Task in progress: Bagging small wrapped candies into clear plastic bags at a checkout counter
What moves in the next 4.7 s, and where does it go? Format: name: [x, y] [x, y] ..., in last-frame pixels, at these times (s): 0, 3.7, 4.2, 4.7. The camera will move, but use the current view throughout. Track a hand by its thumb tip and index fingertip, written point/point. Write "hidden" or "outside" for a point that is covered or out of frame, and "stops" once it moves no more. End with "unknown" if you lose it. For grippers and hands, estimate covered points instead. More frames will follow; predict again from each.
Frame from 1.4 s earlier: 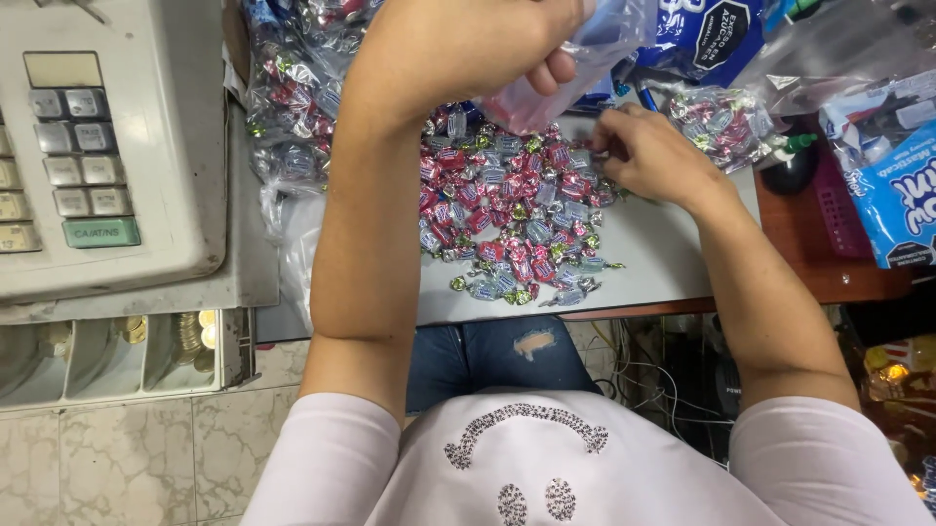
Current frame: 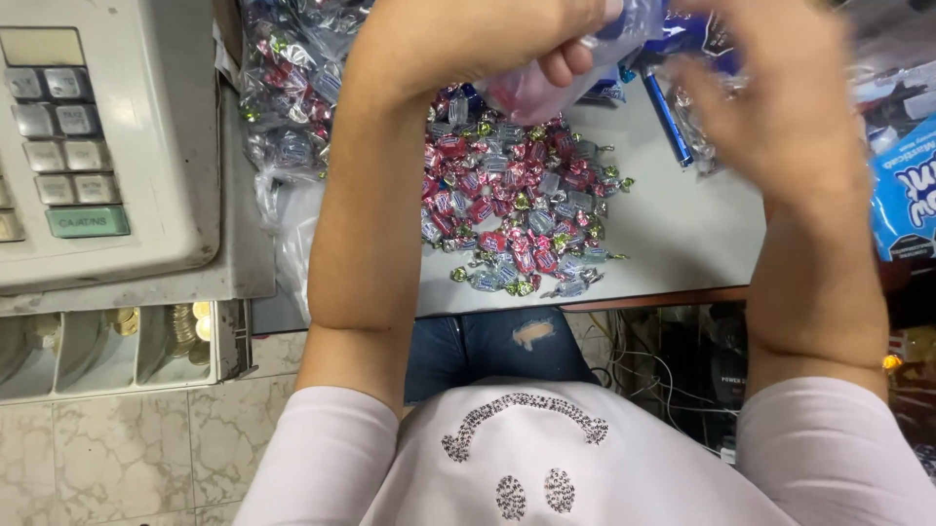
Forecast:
clear plastic bag of candies: [563, 70] [538, 67] [554, 64] [531, 65]
left hand: [611, 8]/[580, 75] outside/[591, 53] outside/[596, 57] [572, 1]/[584, 52]

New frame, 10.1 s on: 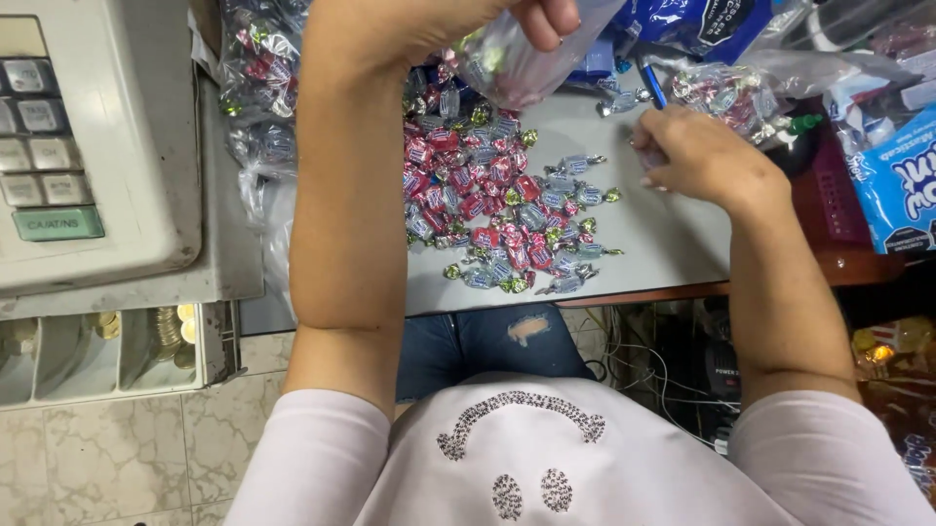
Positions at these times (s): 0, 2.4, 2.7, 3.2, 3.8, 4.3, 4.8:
clear plastic bag of candies: [529, 56] hidden hidden [577, 71] [590, 21] [681, 26] [588, 18]
red wrapped candy: hidden [590, 91] [644, 38] hidden hidden hidden hidden
right hand: [647, 183]/[645, 148] [589, 97]/[587, 78] [684, 22]/[677, 15] unknown

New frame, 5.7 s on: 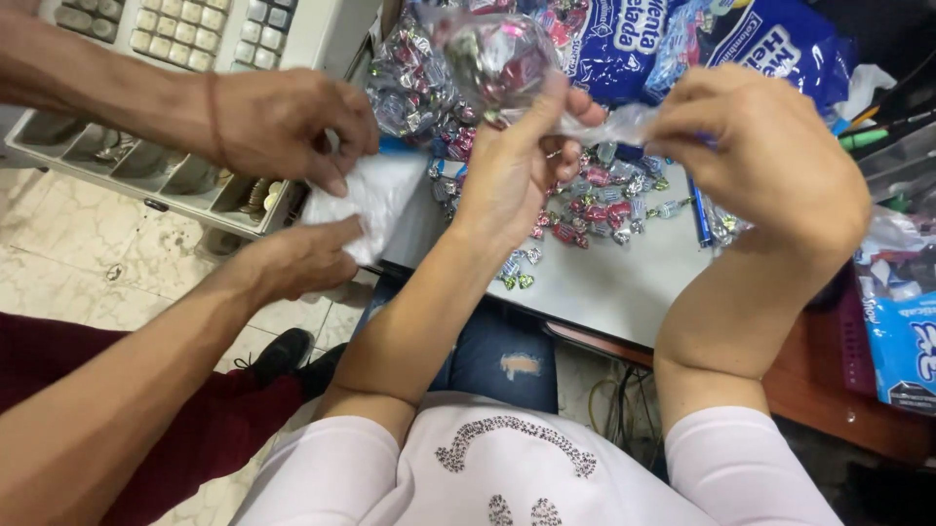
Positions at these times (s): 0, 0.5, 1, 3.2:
clear plastic bag of candies: [505, 70] [560, 156] [520, 175] outside
left hand: [573, 93]/[587, 106] [546, 118]/[556, 100] [499, 125]/[514, 107] outside
right hand: [656, 142]/[650, 140] [600, 103]/[590, 107] [518, 129]/[544, 86] outside

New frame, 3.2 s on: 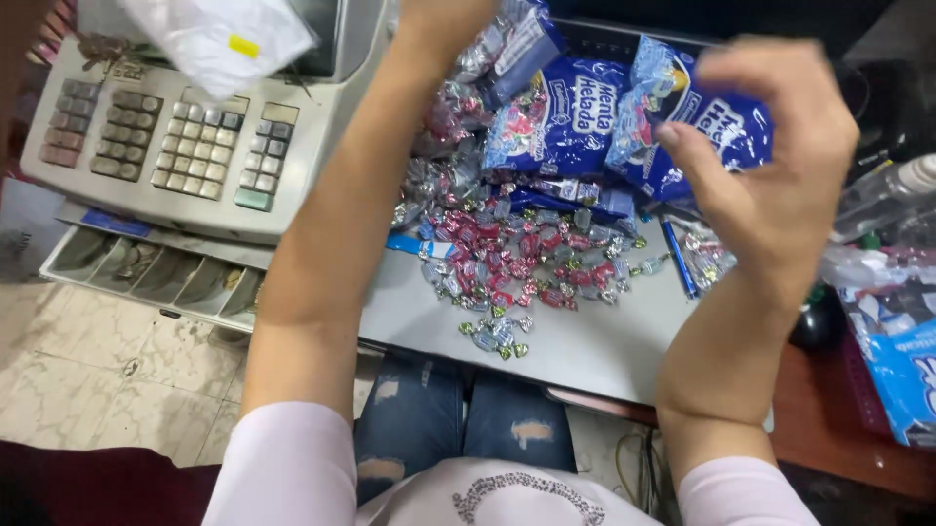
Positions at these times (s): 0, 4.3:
left hand: [558, 1]/outside [538, 104]/[533, 144]
right hand: [657, 112]/[702, 79] [592, 152]/[613, 151]

